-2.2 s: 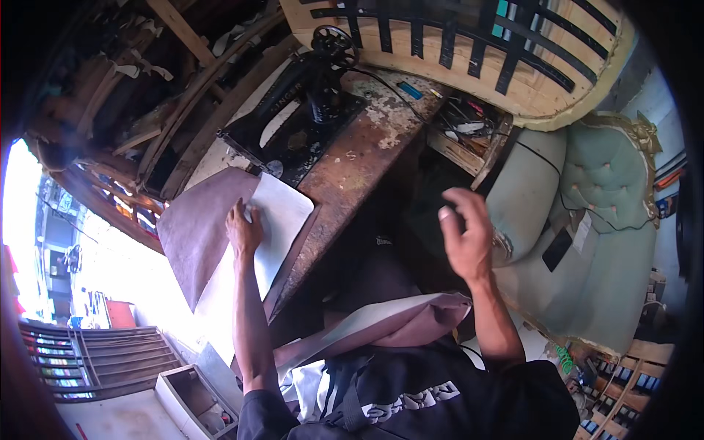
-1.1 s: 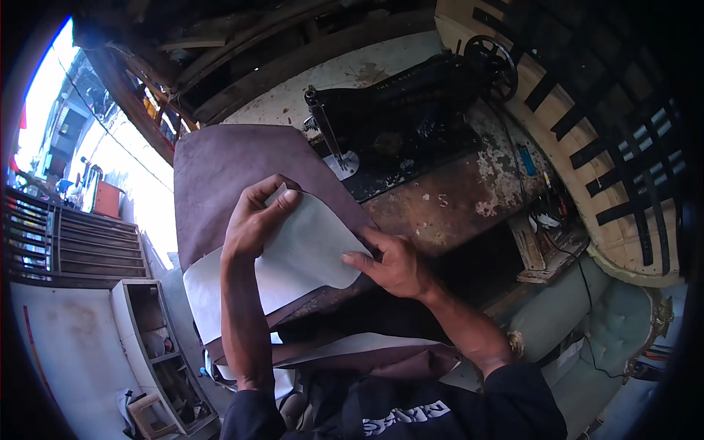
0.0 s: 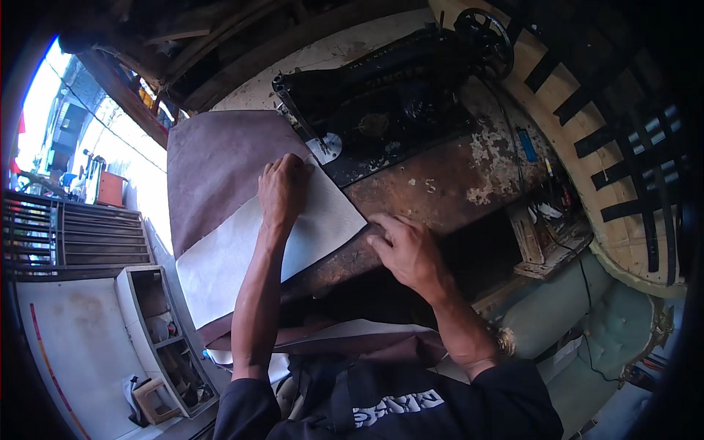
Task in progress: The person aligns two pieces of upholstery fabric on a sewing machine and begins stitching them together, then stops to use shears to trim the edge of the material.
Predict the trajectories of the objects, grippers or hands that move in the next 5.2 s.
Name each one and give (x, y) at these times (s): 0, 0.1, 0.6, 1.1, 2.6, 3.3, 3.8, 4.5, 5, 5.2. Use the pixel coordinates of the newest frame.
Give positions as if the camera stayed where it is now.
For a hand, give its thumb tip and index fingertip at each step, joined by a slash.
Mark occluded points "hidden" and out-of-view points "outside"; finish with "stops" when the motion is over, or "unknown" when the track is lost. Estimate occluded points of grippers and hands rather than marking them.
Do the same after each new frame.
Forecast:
purple-brown upholstery panel: (218, 165) (215, 166) (219, 163) (217, 163) (227, 149) (231, 143) (227, 146) stops
long white-backed upholstery strip: (288, 233) (288, 232) (287, 229) (261, 239) (255, 228) (258, 223) (255, 225) (251, 218) (249, 212) (250, 208)
left hand: (310, 167)/(299, 166) (308, 169)/(298, 166) (309, 165)/(298, 164) (306, 170)/(309, 161) (346, 194)/(332, 152) (354, 192)/(343, 149) (351, 193)/(339, 149) (346, 186)/(337, 144) (342, 178)/(339, 144) (336, 184)/(333, 153)
right hand: (372, 232)/(375, 217) (392, 225)/(395, 211) (371, 233)/(361, 224) (373, 234)/(363, 226) (360, 197)/(356, 192) (336, 113)/(328, 101) (340, 116)/(331, 103) (344, 119)/(330, 108) (355, 153)/(350, 147) (368, 197)/(364, 187)

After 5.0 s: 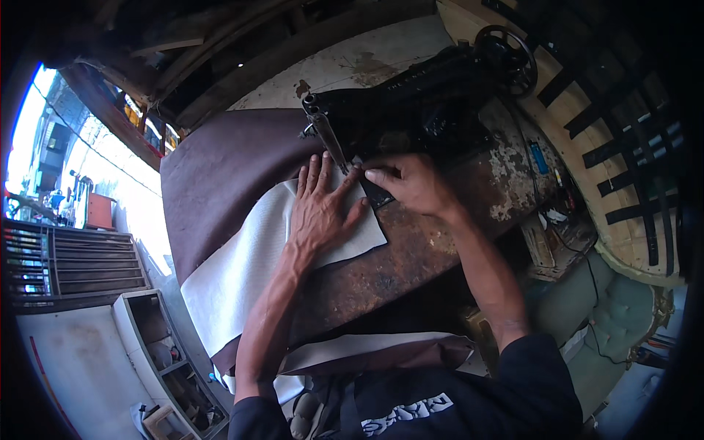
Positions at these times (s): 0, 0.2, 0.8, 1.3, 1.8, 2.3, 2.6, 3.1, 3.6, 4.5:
purple-brown upholstery panel: (227, 170) (230, 170) (232, 168) (229, 167) (222, 166) (223, 153) (222, 148) (220, 144) (220, 141) (218, 137)
long white-backed upholstery strip: (264, 242) (265, 238) (267, 234) (263, 237) (253, 228) (254, 201) (253, 195) (249, 192) (247, 189) (244, 183)
left hand: (361, 201)/(357, 165) (356, 207)/(351, 175) (356, 260)/(367, 238) (354, 255)/(369, 236) (345, 241)/(360, 222) (336, 221)/(349, 204) (331, 214)/(344, 197) (329, 204)/(340, 187) stops
right hand: (376, 175)/(369, 168) (395, 222)/(389, 211) (394, 253)/(386, 240) (396, 254)/(386, 238) (385, 239)/(373, 222) (378, 223)/(369, 203) (371, 216)/(363, 198) (371, 211)/(358, 187) (365, 202)/(358, 184) (362, 189)/(354, 177)

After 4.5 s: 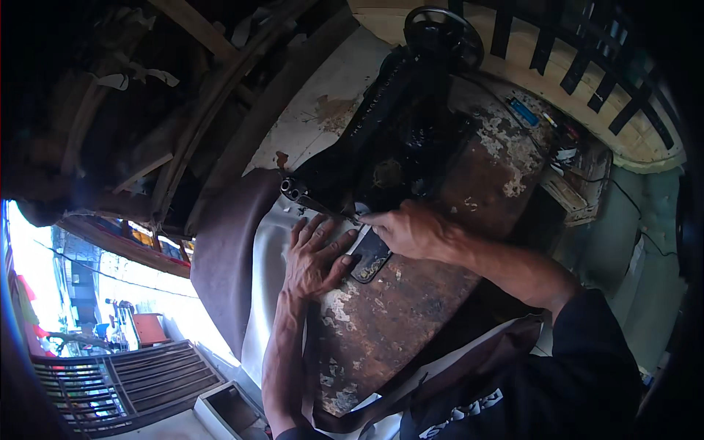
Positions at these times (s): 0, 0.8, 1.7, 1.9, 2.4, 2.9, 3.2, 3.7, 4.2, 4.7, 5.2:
purple-brown upholstery panel: (228, 240) (225, 241) (225, 241) (226, 239) (224, 241) (225, 240) (224, 242) (221, 243) (236, 255) (226, 264) (226, 257)
long white-backed upholstery strip: (271, 271) (266, 273) (269, 273) (269, 272) (268, 271) (270, 272) (270, 273) (266, 273) (289, 303) (279, 320) (276, 326)
left hand: (350, 257)/(352, 234) (346, 250)/(349, 228) (351, 256)/(356, 234) (349, 252)/(354, 229) (348, 248)/(352, 226) (354, 256)/(360, 234) (352, 252)/(359, 233) (345, 240)/(335, 208) (341, 250)/(314, 234) (325, 236)/(318, 213) (319, 231)/(312, 207)
right hand: (378, 228)/(366, 220) (336, 190)/(320, 168) (323, 183)/(318, 165) (326, 185)/(317, 166) (333, 183)/(324, 165) (334, 182)/(323, 165) (336, 184)/(329, 168) (332, 175)/(314, 148) (403, 185)/(394, 178) (435, 22)/(451, 37) (517, 59)/(519, 69)

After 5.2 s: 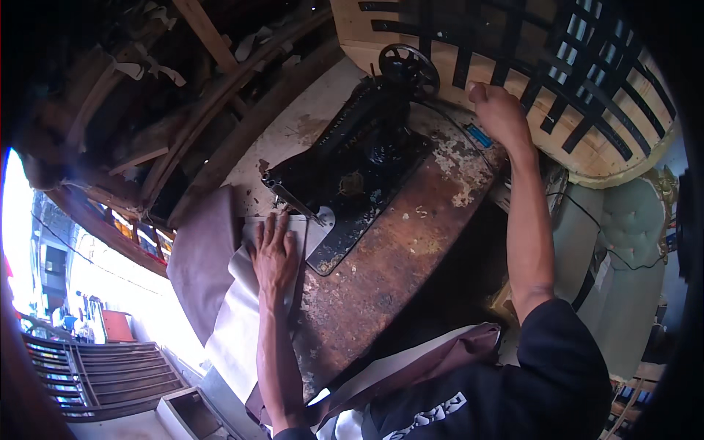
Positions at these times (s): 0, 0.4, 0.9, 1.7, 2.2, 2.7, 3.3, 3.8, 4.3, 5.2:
purple-brown upholstery panel: (201, 255) (191, 258) (215, 239) stops
long white-backed upholstery strip: (242, 319) (221, 328) (257, 306) stops
large crumpled purple and white fabric: hidden hidden hidden hidden (275, 416) (275, 416) (275, 416) (285, 410) (276, 435) (254, 439)
crumpled white-backed fabric sheet: hidden hidden hidden hidden (336, 430) (336, 430) (336, 430) (336, 430) (336, 430) outside
left hand: (286, 236)/(282, 216) (249, 275)/(241, 256) (265, 260)/(255, 247) (269, 209)/(281, 202) (307, 273)/(285, 259) (339, 404)/(327, 403) (318, 413)/(310, 428) (297, 429)/(293, 428) (266, 430)/(263, 432) (289, 438)/(294, 437)
right hand: (465, 88)/(469, 97) (536, 166)/(537, 168) (525, 165)/(526, 164) (499, 136)/(500, 132) (458, 147)/(453, 134) (269, 381)/(251, 375) (298, 436)/(291, 427) (310, 437)/(304, 427) (304, 436)/(297, 419) (303, 433)/(296, 427)

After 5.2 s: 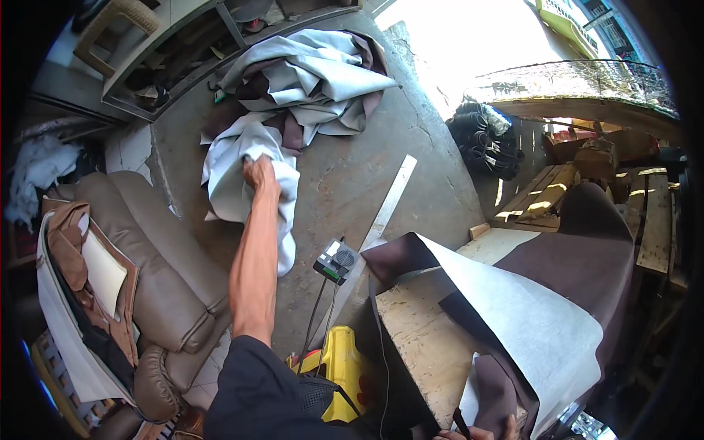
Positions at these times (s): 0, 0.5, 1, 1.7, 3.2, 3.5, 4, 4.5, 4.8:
crumpled white-backed fabric sheet: (249, 176) (368, 62) (370, 127) stops
orange-handled shears: hidden (238, 199) (238, 199) (250, 217) outside outside stops
small black device with cable: (336, 261) (336, 261) (336, 261) (336, 261) (293, 421) (317, 413) outside outside outside
left hand: (266, 155)/(265, 159) (377, 173)/(353, 141) (249, 216)/(239, 216) (258, 229)/(257, 226) (278, 427)/(295, 418) (306, 416)/(312, 403) outside outside unknown
right hand: outside/(438, 439) (435, 431)/(446, 426) (448, 432)/(464, 424) outside/(477, 426) outside/(529, 438) outside outside/(331, 417) outside unknown

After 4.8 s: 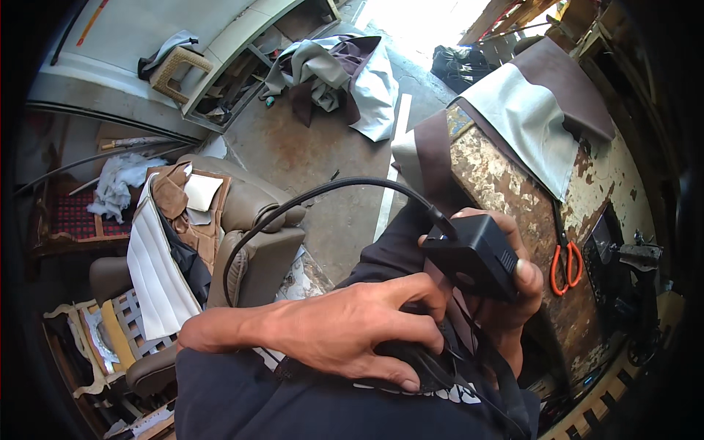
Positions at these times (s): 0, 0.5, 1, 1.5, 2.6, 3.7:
small black device with cable: (475, 255) (454, 317) (435, 360) (419, 361) (400, 376) (372, 406)
left hand: (414, 374)/(431, 346) (367, 333)/(387, 301) (371, 308)/(364, 295) (371, 313)/(365, 307) (344, 351)/(343, 330) (345, 368)/(340, 346)
right hand: (521, 261)/(469, 214) (482, 333)/(446, 281) (442, 384)/(430, 325) (425, 387)/(406, 336) (400, 397)/(379, 346) (404, 419)/(393, 396)

